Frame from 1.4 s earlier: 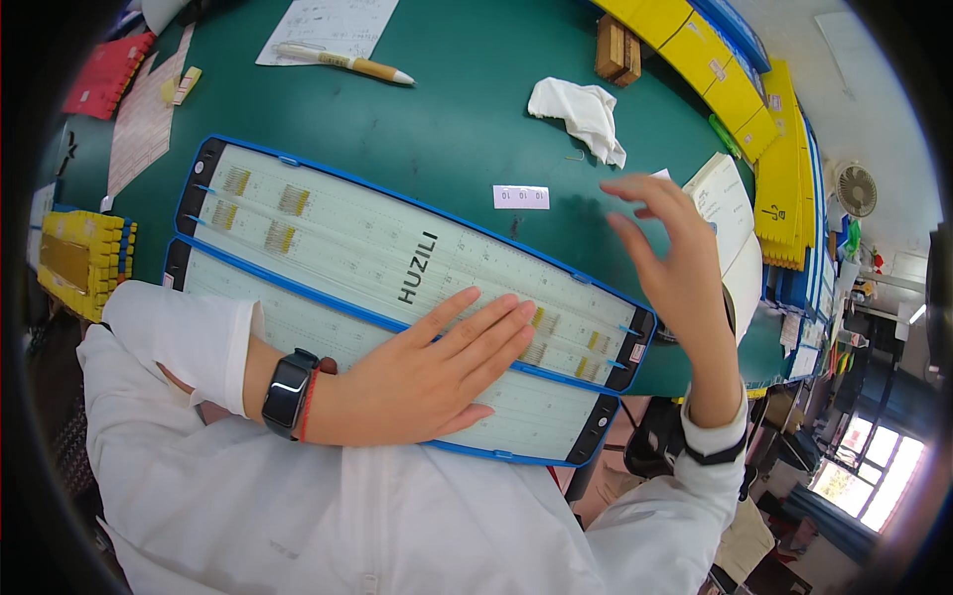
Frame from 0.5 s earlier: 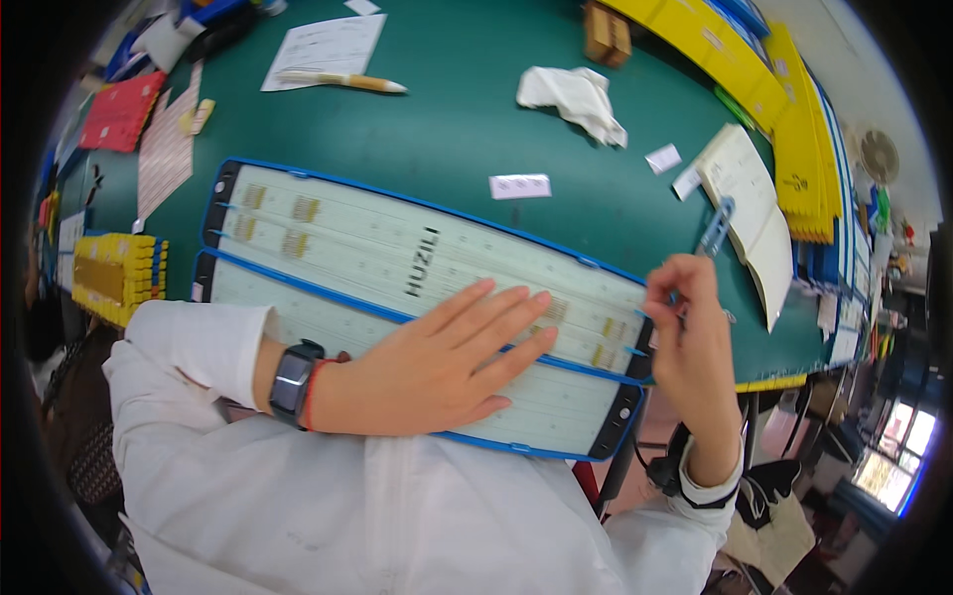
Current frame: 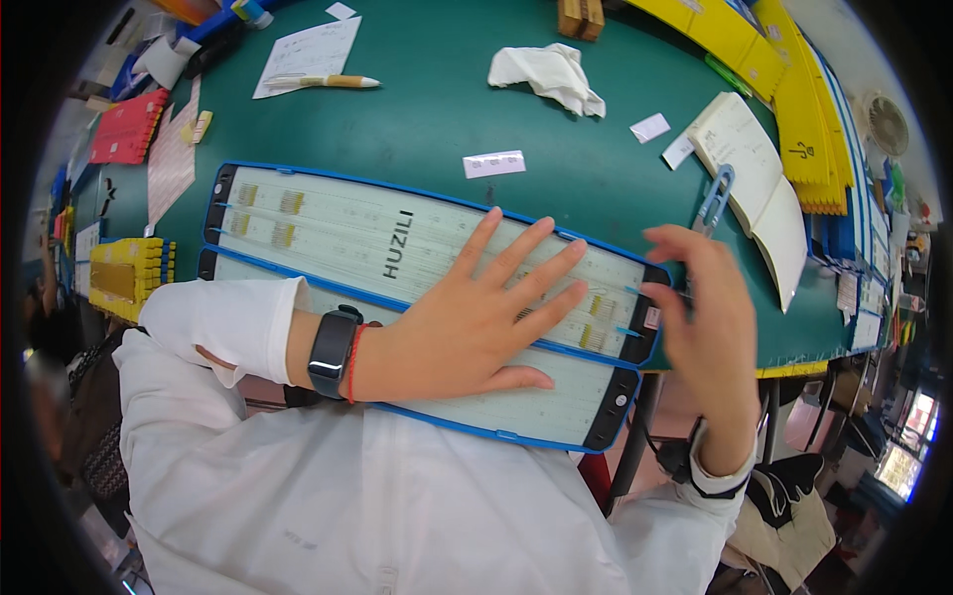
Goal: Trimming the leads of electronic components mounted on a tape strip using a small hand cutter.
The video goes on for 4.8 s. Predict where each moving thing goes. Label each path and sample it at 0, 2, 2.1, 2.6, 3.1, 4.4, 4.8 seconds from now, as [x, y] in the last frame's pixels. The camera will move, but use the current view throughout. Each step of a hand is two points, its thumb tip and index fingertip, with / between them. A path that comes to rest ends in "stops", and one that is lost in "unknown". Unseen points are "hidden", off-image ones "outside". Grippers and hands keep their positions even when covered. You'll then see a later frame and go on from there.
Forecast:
right hand: [665, 293]/[660, 242] [760, 312]/[726, 305] [753, 309]/[716, 301] [753, 300]/[716, 292] [757, 306]/[723, 304] [752, 296]/[717, 301] [753, 305]/[716, 305]

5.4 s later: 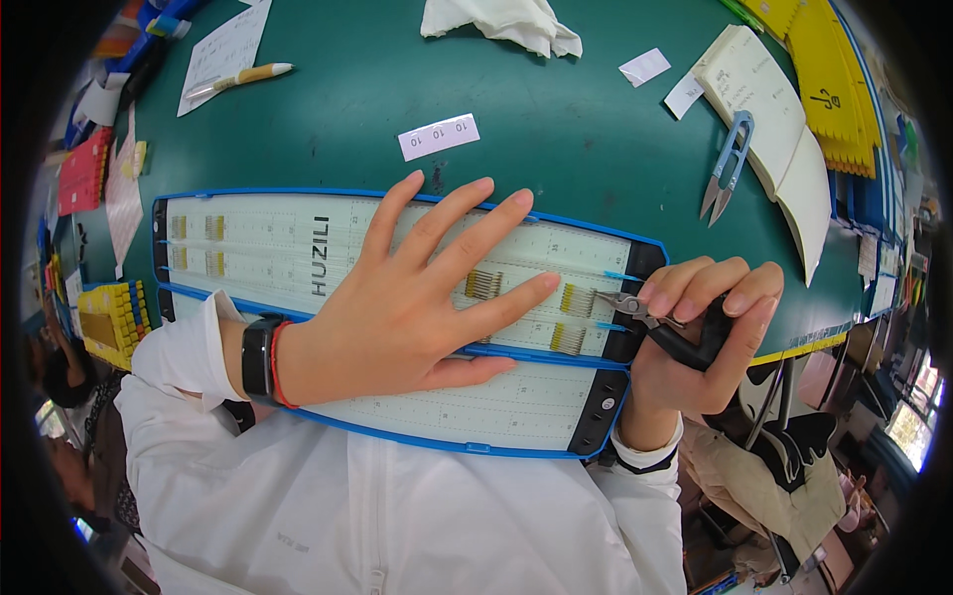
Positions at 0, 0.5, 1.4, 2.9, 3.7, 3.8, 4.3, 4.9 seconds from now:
small black-handled cutting pliers: [673, 326] [725, 263] stops
right hand: [777, 305]/[737, 303] [679, 284]/[730, 238] [797, 343]/[799, 347] [358, 394]/[310, 363] [195, 224]/[207, 212] [198, 218]/[207, 208] [188, 222]/[192, 212] [212, 213]/[223, 201]

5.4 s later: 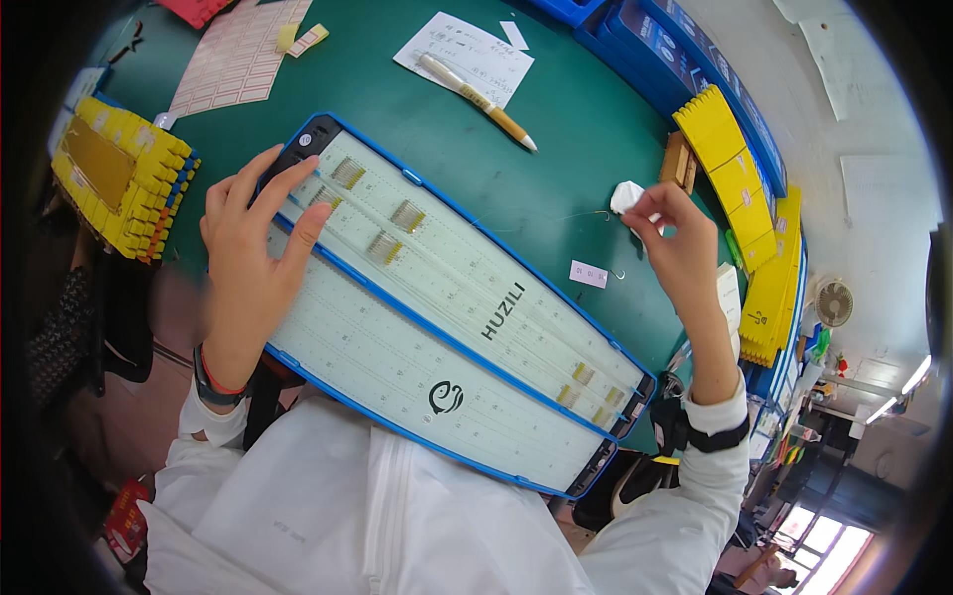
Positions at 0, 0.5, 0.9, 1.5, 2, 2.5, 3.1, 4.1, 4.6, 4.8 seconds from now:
small black-handled cutting pliers: [672, 391] [672, 391] [672, 391] [672, 391] [699, 418] [641, 388] stops
left hand: [321, 213]/[305, 167] [330, 215]/[314, 170] [489, 358]/[509, 258] [521, 420]/[567, 352] [507, 423]/[564, 357] [507, 419]/[556, 358] unknown
right hand: [636, 219]/[640, 209] [668, 286]/[662, 259] [610, 370]/[618, 340] [665, 409]/[687, 366] [669, 422]/[707, 389] [688, 376]/[677, 373] [691, 381]/[676, 377] [683, 374]/[670, 375] [684, 378]/[676, 383] [685, 378]/[677, 382]

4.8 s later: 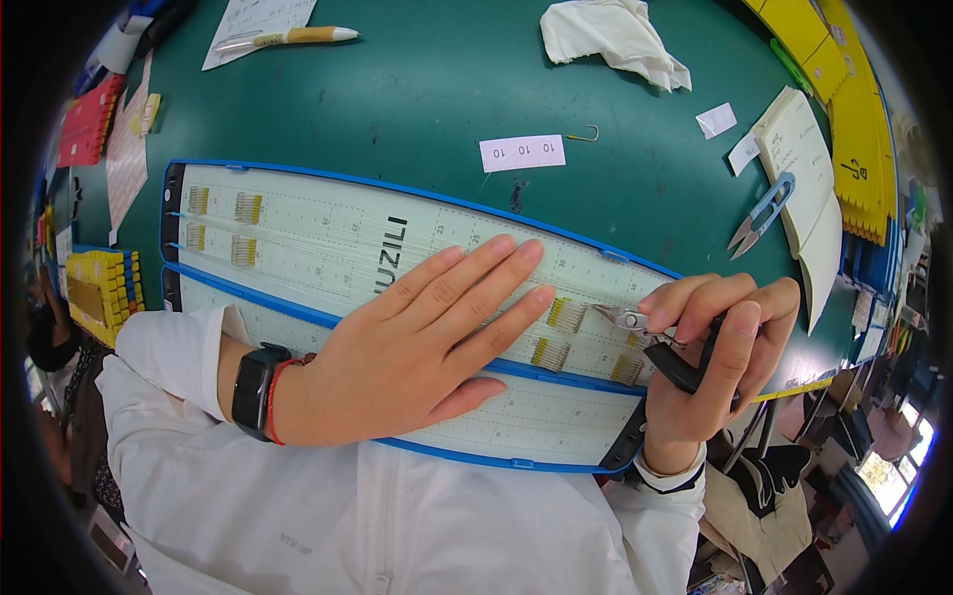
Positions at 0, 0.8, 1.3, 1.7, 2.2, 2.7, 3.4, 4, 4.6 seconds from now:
small black-handled cutting pliers: [667, 338] [663, 339] [663, 341] [666, 343] [666, 347] [787, 349] hidden hidden [762, 305]
left hand: [491, 390]/[537, 294] [489, 388]/[542, 292] [485, 386]/[542, 290] [479, 385]/[539, 292] [483, 386]/[536, 291] [495, 379]/[542, 294] [523, 363]/[553, 289] [472, 377]/[509, 311] [549, 410]/[602, 327]
right hand: [747, 309]/[739, 312] [741, 311]/[735, 308] [735, 313]/[732, 309] [729, 312]/[728, 309] [743, 330]/[730, 318] [761, 310]/[784, 300] [647, 154]/[631, 147] [712, 330]/[713, 313] [653, 337]/[653, 310]

